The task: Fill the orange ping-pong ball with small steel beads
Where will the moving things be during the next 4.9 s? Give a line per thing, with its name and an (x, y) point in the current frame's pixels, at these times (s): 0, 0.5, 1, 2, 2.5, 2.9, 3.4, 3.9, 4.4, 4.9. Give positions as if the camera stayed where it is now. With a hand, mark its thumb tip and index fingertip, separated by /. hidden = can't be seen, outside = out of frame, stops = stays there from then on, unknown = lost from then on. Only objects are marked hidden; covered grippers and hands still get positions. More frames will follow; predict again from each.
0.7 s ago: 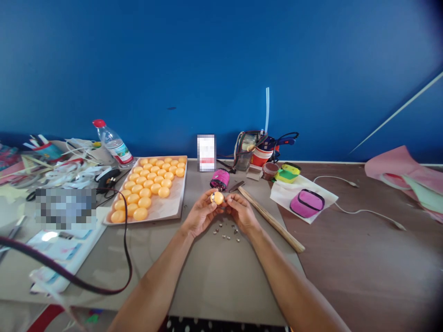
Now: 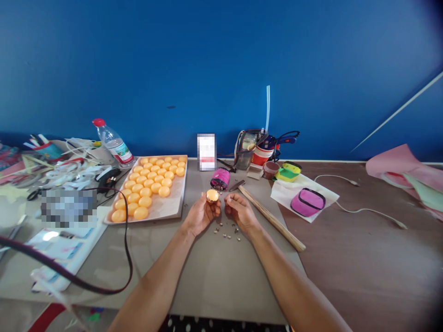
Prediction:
left hand: (207, 191)/(217, 198) (213, 198)/(217, 193) (211, 196)/(215, 194) (210, 198)/(209, 187) (209, 196)/(210, 188) (209, 198)/(211, 187) (210, 196)/(211, 188) (215, 199)/(215, 194) stops
right hand: (228, 200)/(227, 202) (228, 199)/(228, 202) (227, 199)/(227, 202) (227, 216)/(223, 218) (227, 200)/(229, 200) (229, 200)/(230, 201) (227, 202)/(228, 200) stops

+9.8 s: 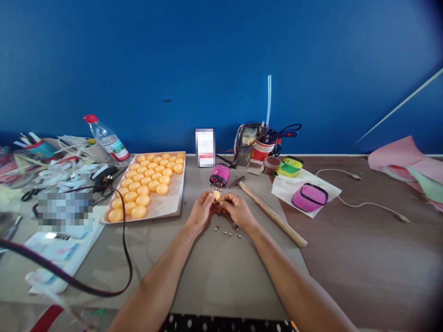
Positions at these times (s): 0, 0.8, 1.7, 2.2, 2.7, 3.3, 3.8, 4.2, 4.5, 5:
orange ping-pong ball: (216, 196) (216, 196) (216, 196) (215, 195) (212, 193) (208, 191) (206, 190) (201, 187) (198, 188) (197, 187)
left hand: (216, 193)/(217, 196) (215, 194)/(217, 196) (215, 194)/(217, 198) (212, 192)/(217, 196) (208, 189)/(214, 193) (204, 187)/(211, 191) (203, 186)/(209, 190) (196, 184)/(202, 187) (194, 184)/(200, 188) (193, 184)/(198, 187)
right hand: (219, 202)/(221, 203) (220, 202)/(221, 203) (219, 202)/(222, 204) (227, 194)/(228, 197) (224, 202)/(222, 190) (224, 200)/(221, 191) (227, 197)/(225, 191) (228, 203)/(230, 189) (221, 235)/(232, 208) (212, 201)/(222, 184)

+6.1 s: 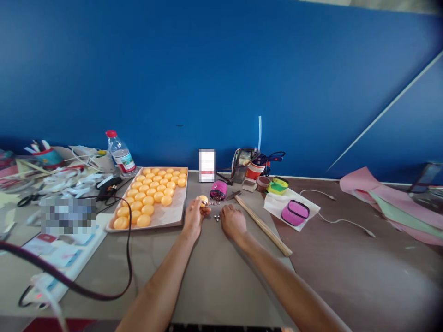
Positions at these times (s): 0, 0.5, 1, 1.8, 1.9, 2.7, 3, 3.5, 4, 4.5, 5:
orange ping-pong ball: (203, 200) (204, 202) (206, 201) (207, 202) (207, 202) (210, 202) (212, 203) (215, 204) stops
left hand: (201, 197)/(203, 200) (203, 199)/(204, 202) (204, 199)/(205, 203) (206, 199)/(207, 202) (206, 199)/(207, 202) (210, 202)/(209, 197) (213, 203)/(215, 202) (215, 206)/(214, 199) stops

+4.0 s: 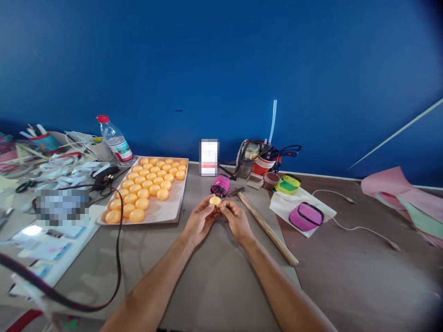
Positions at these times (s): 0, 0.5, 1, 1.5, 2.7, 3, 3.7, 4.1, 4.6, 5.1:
orange ping-pong ball: (215, 202) (215, 202) (215, 202) (216, 202) (213, 200) (212, 200) (210, 201) (211, 198) (206, 199) (205, 198)
left hand: (214, 205)/(214, 197) (215, 205)/(215, 197) (217, 206)/(215, 198) (218, 205)/(217, 199) (213, 203)/(214, 197) (213, 203)/(214, 197) (212, 202)/(211, 197) (211, 200)/(211, 195) (212, 201)/(209, 195) (208, 198)/(210, 197)
right hand: (221, 208)/(222, 209) (221, 208)/(221, 210) (221, 209)/(221, 210) (222, 207)/(223, 205) (225, 213)/(218, 202) (224, 214)/(216, 201) (223, 214)/(212, 202) (232, 210)/(225, 199) (234, 207)/(229, 205) (231, 217)/(227, 218)

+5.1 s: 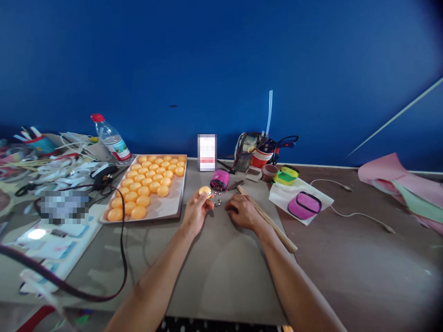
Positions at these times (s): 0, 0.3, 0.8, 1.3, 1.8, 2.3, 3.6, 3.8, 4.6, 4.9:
orange ping-pong ball: (205, 193) (207, 193) (213, 196) (218, 198) (217, 198) (217, 198) (214, 195) (210, 193) (207, 194) (213, 195)
left hand: (208, 192)/(210, 192) (209, 193)/(211, 190) (211, 194)/(215, 188) (219, 201)/(220, 195) (219, 202)/(219, 196) (219, 203)/(218, 196) (214, 197)/(215, 190) (208, 194)/(211, 191) (206, 192)/(210, 194) (211, 195)/(214, 194)
right hand: (231, 210)/(227, 211) (230, 205)/(227, 206) (230, 198)/(228, 197) (226, 201)/(227, 201) (224, 203)/(224, 202) (224, 203)/(224, 203) (233, 200)/(230, 198) (234, 204)/(228, 201) (227, 201)/(223, 201) (229, 199)/(225, 196)

